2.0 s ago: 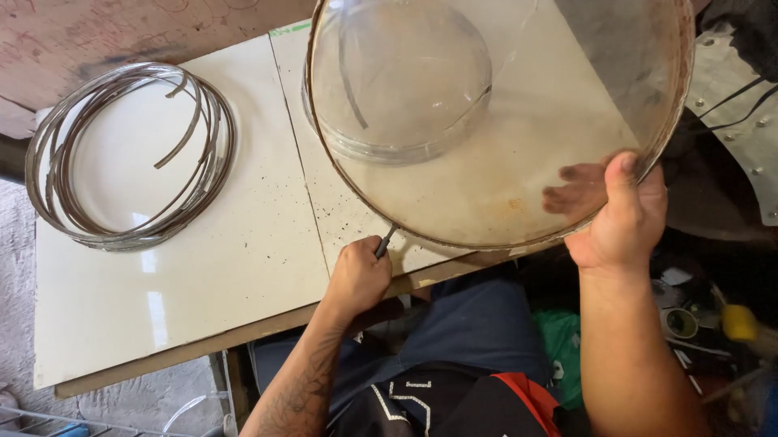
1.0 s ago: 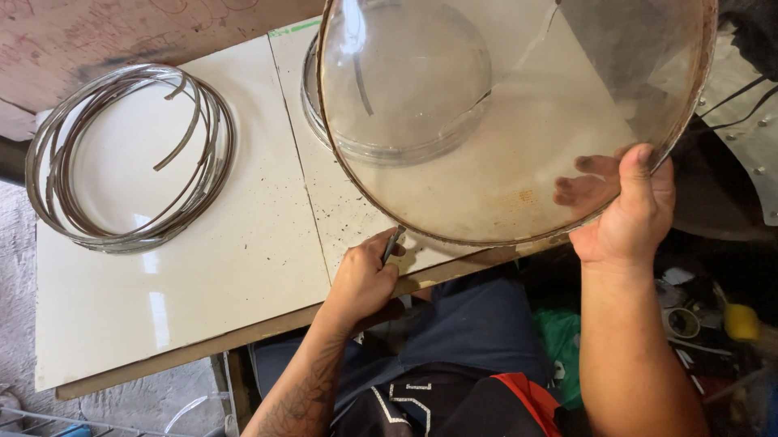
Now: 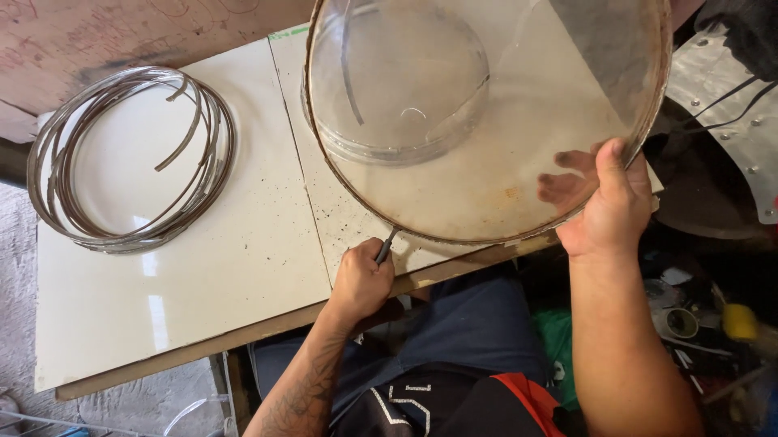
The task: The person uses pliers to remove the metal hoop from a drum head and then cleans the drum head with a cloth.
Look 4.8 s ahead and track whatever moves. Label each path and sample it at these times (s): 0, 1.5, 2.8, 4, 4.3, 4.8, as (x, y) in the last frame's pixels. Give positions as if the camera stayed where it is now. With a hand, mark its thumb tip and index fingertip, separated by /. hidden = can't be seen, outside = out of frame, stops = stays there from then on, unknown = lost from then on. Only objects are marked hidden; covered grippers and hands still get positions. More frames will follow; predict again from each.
clear stained drum head: (486, 85) (497, 79) (491, 79) (499, 76) (497, 79) (491, 82)
silver split metal hoop: (486, 85) (497, 79) (491, 79) (499, 76) (497, 79) (491, 82)
left hand: (381, 263)/(374, 272) (403, 267)/(405, 276) (388, 264)/(382, 273) (399, 265)/(409, 269) (406, 263)/(411, 268) (390, 265)/(381, 271)
right hand: (612, 137)/(596, 156) (622, 151)/(599, 165) (614, 140)/(594, 157) (621, 152)/(597, 163) (614, 155)/(594, 166) (608, 159)/(590, 171)

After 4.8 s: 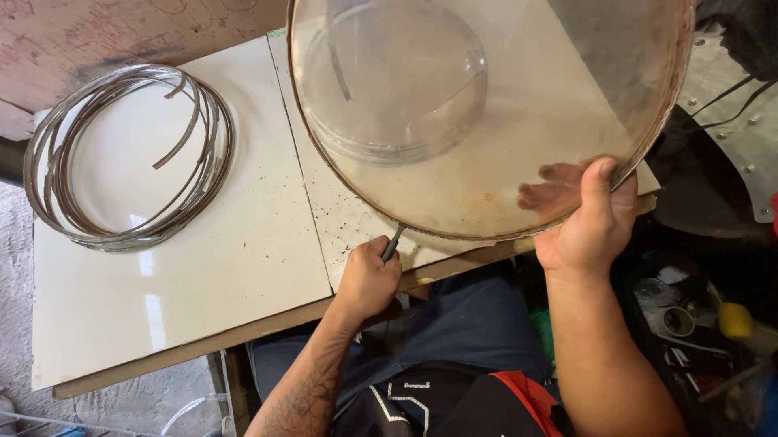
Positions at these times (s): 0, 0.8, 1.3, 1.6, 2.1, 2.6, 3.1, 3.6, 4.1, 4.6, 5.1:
clear stained drum head: (490, 80) (481, 112) (461, 142) (448, 137) (464, 138) (470, 139) (464, 133) (465, 153) (454, 153) (437, 155) (423, 166)
small dark pliers: (393, 244) (357, 235) (364, 233) (383, 247) stops
silver split metal hoop: (490, 80) (481, 112) (461, 144) (447, 140) (464, 140) (470, 141) (464, 135) (465, 157) (453, 161) (438, 163) (426, 173)
left hand: (389, 263)/(379, 269) (370, 258)/(366, 254) (356, 229)/(346, 223) (364, 196)/(366, 206) (371, 198)/(358, 203) (376, 209)/(372, 223) (372, 222)/(372, 234) (368, 203)/(372, 206) (357, 198)/(354, 204) (359, 205)/(359, 215) (332, 206)/(340, 216)
right hand: (606, 158)/(588, 170) (585, 146)/(568, 157) (534, 195)/(538, 174) (519, 212)/(526, 184) (528, 209)/(531, 184) (498, 230)/(510, 205) (514, 223)/(515, 204) (528, 227)/(529, 193) (510, 232)/(512, 194) (505, 232)/(492, 204) (497, 247)/(499, 207)

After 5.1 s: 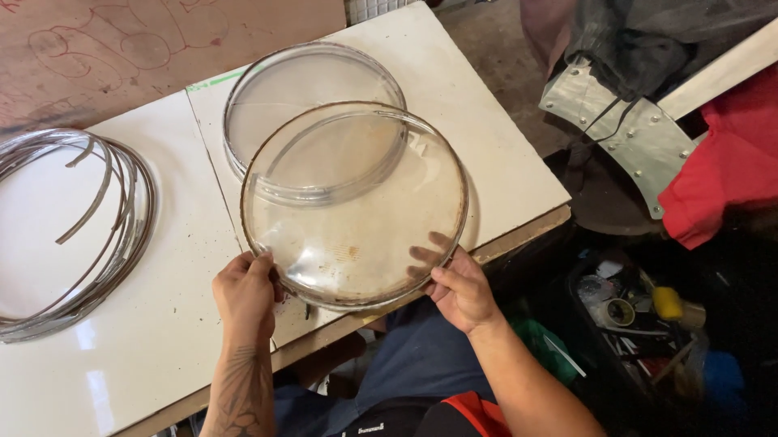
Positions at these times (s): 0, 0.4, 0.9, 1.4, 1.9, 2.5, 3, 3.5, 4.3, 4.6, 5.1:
clear stained drum head: (354, 204) (362, 205) (403, 155) (395, 193) (393, 164) (425, 133) (420, 134) (417, 136) (401, 141) (395, 146) (384, 180)
small dark pliers: (306, 308) (306, 308) (292, 283) (262, 290) (290, 318) (316, 304) (310, 303) (310, 298) (310, 303) (312, 301) (270, 292)
silver split metal hoop: (357, 210) (365, 217) (403, 160) (396, 199) (394, 168) (425, 133) (420, 134) (417, 136) (401, 143) (393, 150) (385, 185)
left hand: (266, 255)/(276, 264) (248, 239)/(251, 232) (323, 293)/(283, 279) (270, 290)/(266, 295) (318, 325)/(327, 329) (350, 320)/(360, 301) (330, 322)/(355, 300) (332, 308)/(346, 309) (336, 300)/(322, 318) (332, 314)/(338, 319) (298, 308)/(312, 295)
right hand: (435, 273)/(433, 234) (492, 196)/(462, 197) (488, 170)/(495, 175) (486, 193)/(491, 193) (465, 183)/(488, 199) (510, 171)/(531, 191) (504, 176)/(527, 197) (496, 183)/(522, 204) (530, 164)/(512, 196) (513, 166)/(500, 199) (469, 219)/(465, 213)

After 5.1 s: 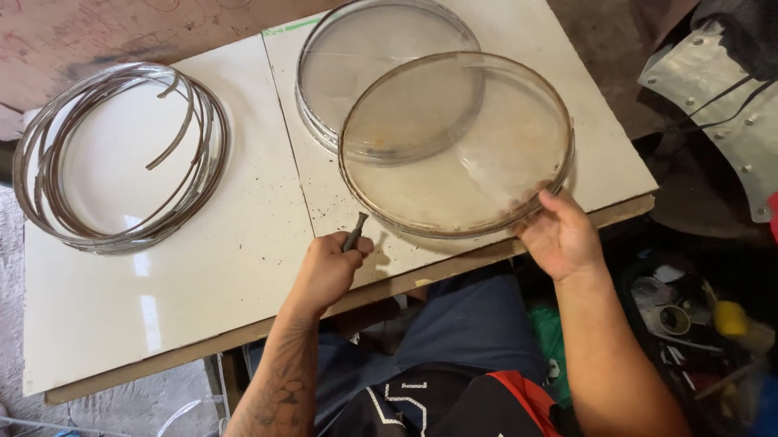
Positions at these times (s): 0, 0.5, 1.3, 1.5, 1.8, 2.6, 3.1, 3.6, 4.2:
clear stained drum head: (456, 143) (458, 147) (459, 159) (466, 158) (466, 157) (408, 150) (373, 124) (349, 122) (287, 100)
small dark pliers: (354, 234) (340, 226) (348, 231) stops
silver split metal hoop: (456, 149) (457, 153) (459, 166) (465, 168) (466, 172) (461, 154) (463, 151) (470, 160) (468, 152)
thin rusty metal ring: hidden hidden hidden hidden hidden (408, 150) (373, 124) (349, 122) (287, 100)
left hand: (356, 260)/(369, 251) (354, 228)/(339, 230) (353, 193)/(346, 198) (364, 193)/(359, 202) (371, 196)/(362, 199) (298, 202)/(298, 193) (263, 203)/(268, 184) (242, 210)/(247, 181) (193, 220)/(184, 184)
right hand: (542, 194)/(539, 188) (530, 223)/(535, 180) (518, 242)/(523, 198) (535, 233)/(532, 205) (540, 228)/(523, 222) (545, 216)/(541, 206) (555, 217)/(544, 216) (585, 206)/(567, 199) (572, 199)/(563, 189)

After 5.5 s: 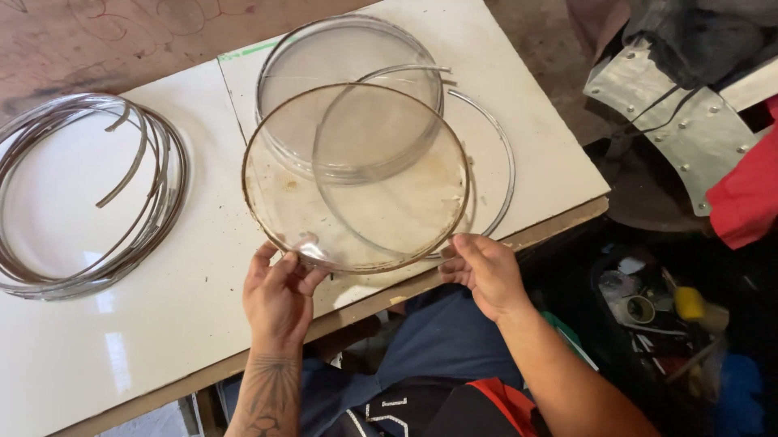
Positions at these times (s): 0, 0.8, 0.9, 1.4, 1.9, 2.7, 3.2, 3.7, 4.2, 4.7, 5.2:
clear stained drum head: (356, 178) (389, 165) (392, 164) (370, 135) (385, 113) (433, 95) (379, 158) (374, 157) (370, 161) (367, 160) (363, 160)
silver split metal hoop: (413, 164) (413, 164) (413, 164) (413, 164) (425, 187) (516, 262) (523, 260) (529, 260) (525, 261) (522, 260) (519, 259)
thin rusty metal ring: (356, 178) (387, 167) (389, 166) (359, 145) (339, 95) (186, 60) (132, 104) (84, 144) (41, 179) (45, 202) hidden
left hand: (291, 257)/(279, 243) (293, 251)/(249, 239) (299, 244)/(274, 230) (409, 209)/(404, 200) (279, 30)/(270, 32) outside unknown
right hand: (460, 237)/(453, 246) (459, 226)/(461, 232) (457, 224)/(458, 231) (422, 196)/(419, 204) (434, 166)/(436, 180) (466, 180)/(458, 191) (468, 180)/(466, 178) (463, 181)/(468, 183) (458, 181)/(463, 184) (458, 181)/(463, 184) (457, 175)/(461, 180)

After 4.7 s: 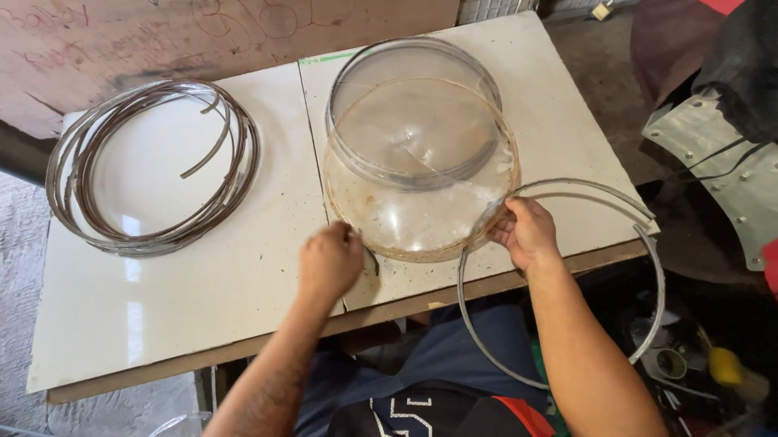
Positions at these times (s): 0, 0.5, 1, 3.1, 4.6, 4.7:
clear stained drum head: (421, 169) (422, 168) (297, 173) (216, 427) hidden hidden
silver split metal hoop: (560, 285) (558, 282) (544, 192) (421, 151) stops
left hand: (357, 238)/(355, 237) (389, 244)/(393, 251) (258, 241)/(245, 225) outside (323, 211)/(307, 200) (359, 213)/(341, 208)
right hand: (506, 200)/(510, 203) (507, 194)/(510, 199) (436, 185)/(448, 159) (427, 204)/(421, 198) (499, 202)/(515, 193) (491, 205)/(506, 196)

